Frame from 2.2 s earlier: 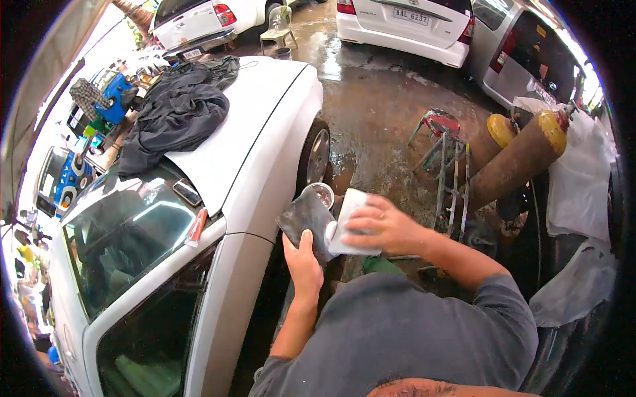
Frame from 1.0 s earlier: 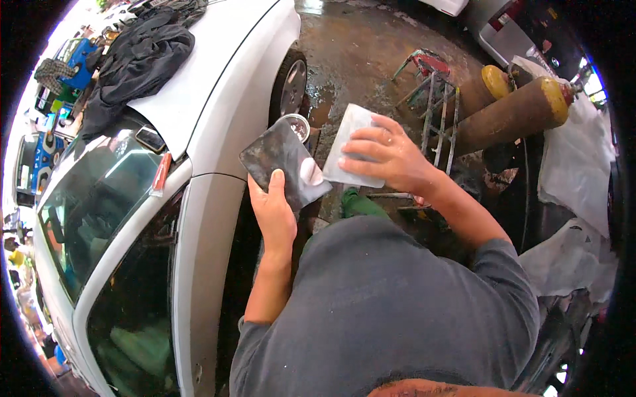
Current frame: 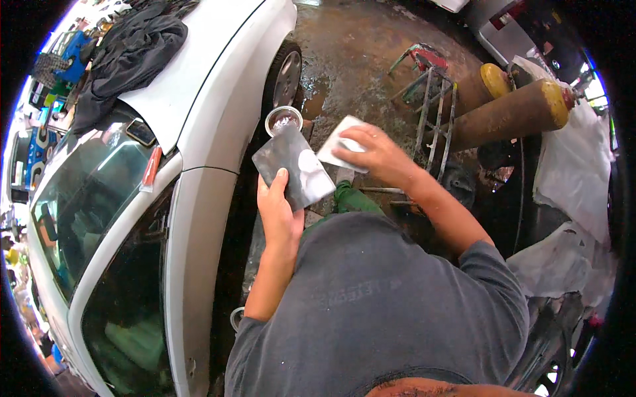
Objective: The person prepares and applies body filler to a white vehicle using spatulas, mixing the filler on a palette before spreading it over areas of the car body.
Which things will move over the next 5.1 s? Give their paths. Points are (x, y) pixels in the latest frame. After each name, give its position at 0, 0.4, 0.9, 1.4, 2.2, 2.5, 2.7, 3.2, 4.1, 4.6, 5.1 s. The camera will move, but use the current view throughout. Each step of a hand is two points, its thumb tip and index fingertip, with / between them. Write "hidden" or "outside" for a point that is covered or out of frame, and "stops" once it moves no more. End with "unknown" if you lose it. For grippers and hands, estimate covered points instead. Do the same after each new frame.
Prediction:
metal mixing palette with pink filler: (293, 167) (283, 156) (278, 143) (291, 162) (289, 145) (272, 138) (286, 154) (289, 150) (287, 148) (311, 161) (308, 116)
flat metal spreader: (347, 145) (341, 154) (340, 184) (358, 138) (341, 181) (348, 180) (340, 168) (351, 148) (345, 187) (367, 132) (410, 140)
left hand: (283, 167)/(276, 150) (284, 167)/(274, 145) (280, 157)/(267, 138) (282, 166)/(275, 148) (290, 159)/(284, 142) (275, 156)/(260, 136) (283, 160)/(275, 141) (288, 163)/(277, 139) (284, 153)/(279, 139) (297, 164)/(301, 148) (299, 119)/(296, 107)
right hand: (356, 162)/(335, 153) (360, 172)/(339, 168) (355, 205)/(334, 202) (365, 159)/(345, 150) (352, 205)/(333, 201) (360, 203)/(339, 199) (352, 188)/(333, 179) (370, 171)/(346, 167) (351, 212)/(334, 204) (363, 155)/(359, 122) (410, 157)/(414, 128)

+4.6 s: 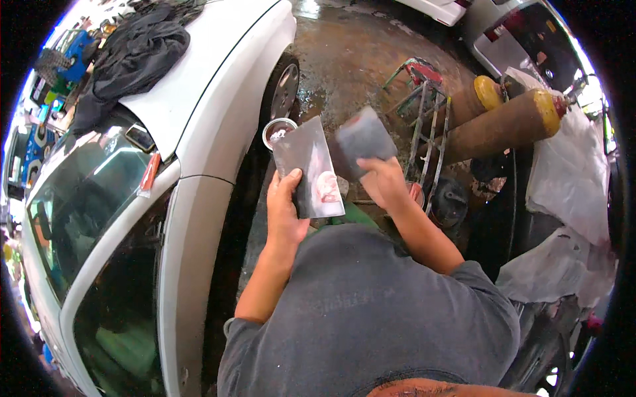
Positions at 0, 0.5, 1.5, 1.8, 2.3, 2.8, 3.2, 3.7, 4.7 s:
metal mixing palette with pink filler: (309, 169) (307, 125) (419, 67) (427, 57) (401, 28) (378, 1) outside outside outside
flat metal spreader: (364, 142) (406, 149) (443, 78) (438, 92) (421, 40) (409, 13) (394, 3) outside outside
left hand: (296, 171)/(299, 156) (298, 127)/(296, 117) (420, 70)/(417, 65) (427, 56)/(422, 56) (401, 26)/(397, 27) outside outside outside outside
right hand: (360, 164)/(356, 132) (405, 166)/(409, 137) (445, 95)/(437, 80) (436, 106)/(428, 92) (420, 52)/(416, 35) (408, 21)/(397, 12) (397, 9)/(389, 2) outside outside

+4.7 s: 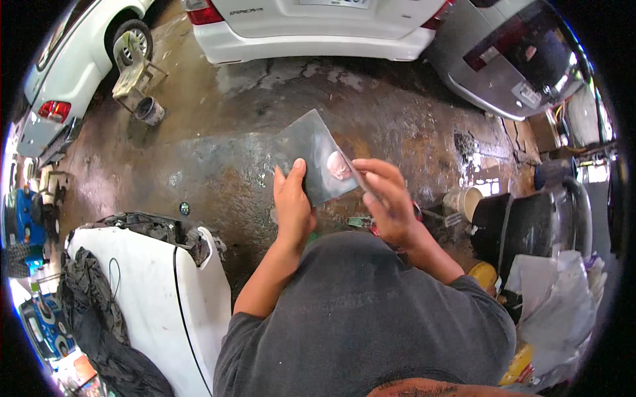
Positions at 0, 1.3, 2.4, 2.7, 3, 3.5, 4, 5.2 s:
metal mixing palette with pink filler: (313, 157) (224, 98) (224, 86) (235, 96) (234, 99) (239, 89) (231, 89) (233, 76)
flat metal spreader: (362, 181) (271, 105) (286, 101) (273, 86) (279, 82) (275, 86) (281, 99) (288, 101)
left hand: (297, 160)/(295, 152) (221, 100)/(216, 97) (224, 90)/(215, 89) (229, 97)/(224, 96) (231, 102)/(222, 99) (242, 95)/(236, 89) (228, 92)/(222, 89) (232, 83)/(223, 82)
right hand: (362, 200)/(364, 177) (287, 120)/(263, 116) (303, 113)/(285, 115) (292, 99)/(268, 94) (298, 93)/(278, 90) (293, 97)/(275, 97) (297, 112)/(274, 109) (309, 113)/(287, 112)

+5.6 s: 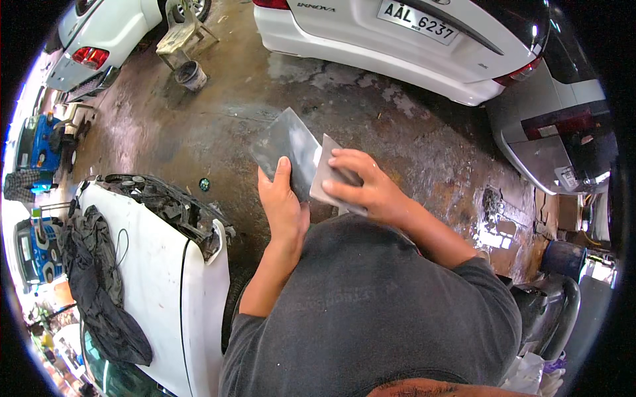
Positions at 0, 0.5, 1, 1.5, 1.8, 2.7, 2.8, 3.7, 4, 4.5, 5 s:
metal mixing palette with pink filler: (286, 152) (303, 162) (299, 133) (321, 126) (273, 125) (169, 124) (162, 121) (110, 79) (96, 91) (71, 120) (72, 131)
flat metal spreader: (337, 176) (351, 120) (411, 148) (373, 143) (340, 131) (167, 96) (171, 94) (117, 61) (109, 63) (87, 104) (81, 113)
left hand: (283, 157)/(278, 144) (288, 162)/(290, 148) (285, 140)/(279, 125) (317, 133)/(301, 120) (262, 133)/(248, 123) (160, 123)/(167, 119) (154, 120)/(160, 117) (107, 81)/(109, 83) (93, 93)/(94, 96) (70, 120)/(72, 124) (69, 134)/(71, 137)
right hand: (343, 199)/(325, 189) (350, 141)/(346, 112) (405, 164)/(410, 140) (372, 160)/(368, 141) (353, 143)/(337, 123) (163, 88)/(167, 86) (166, 88)/(170, 86) (124, 62)/(111, 62) (117, 59)/(106, 68) (93, 100)/(85, 108) (86, 110)/(78, 119)

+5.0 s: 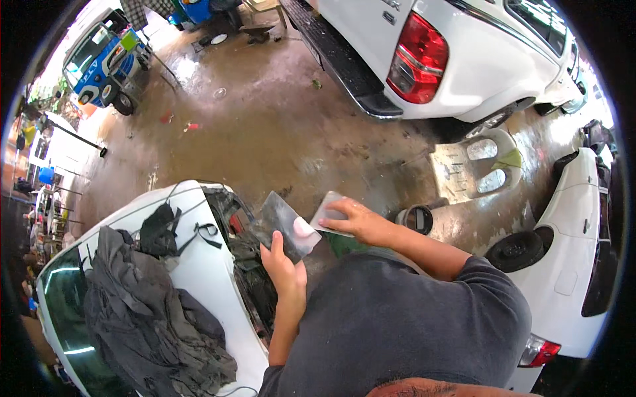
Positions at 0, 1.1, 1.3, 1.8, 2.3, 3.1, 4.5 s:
metal mixing palette with pink filler: (284, 227) (232, 76) (216, 59) (229, 18) outside outside outside
flat metal spreader: (334, 214) (286, 62) (269, 47) outside outside outside outside
left hand: (277, 232)/(269, 221) (224, 74)/(222, 78) (209, 58)/(209, 61) (221, 17)/(222, 19) outside outside outside
right hand: (348, 229)/(321, 226) (290, 63)/(287, 62) (271, 47)/(273, 45) outside outside outside outside

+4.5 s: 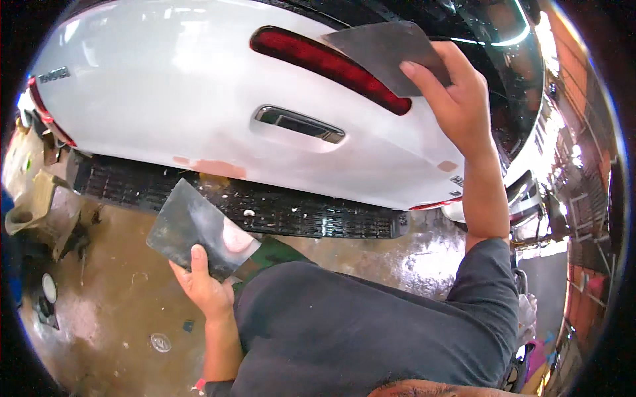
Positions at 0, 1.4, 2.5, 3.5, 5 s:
metal mixing palette with pink filler: (202, 232) (205, 226) (207, 226) (215, 214) hidden
flat metal spreader: (393, 57) (373, 40) (366, 38) (394, 46) (382, 61)
left hand: (194, 248)/(178, 228) (196, 241)/(180, 223) (198, 239)/(182, 223) (205, 230)/(191, 213) unknown
right hand: (407, 72)/(415, 56) (388, 50)/(392, 32) (382, 49)/(385, 31) (409, 60)/(420, 43) (407, 81)/(409, 72)

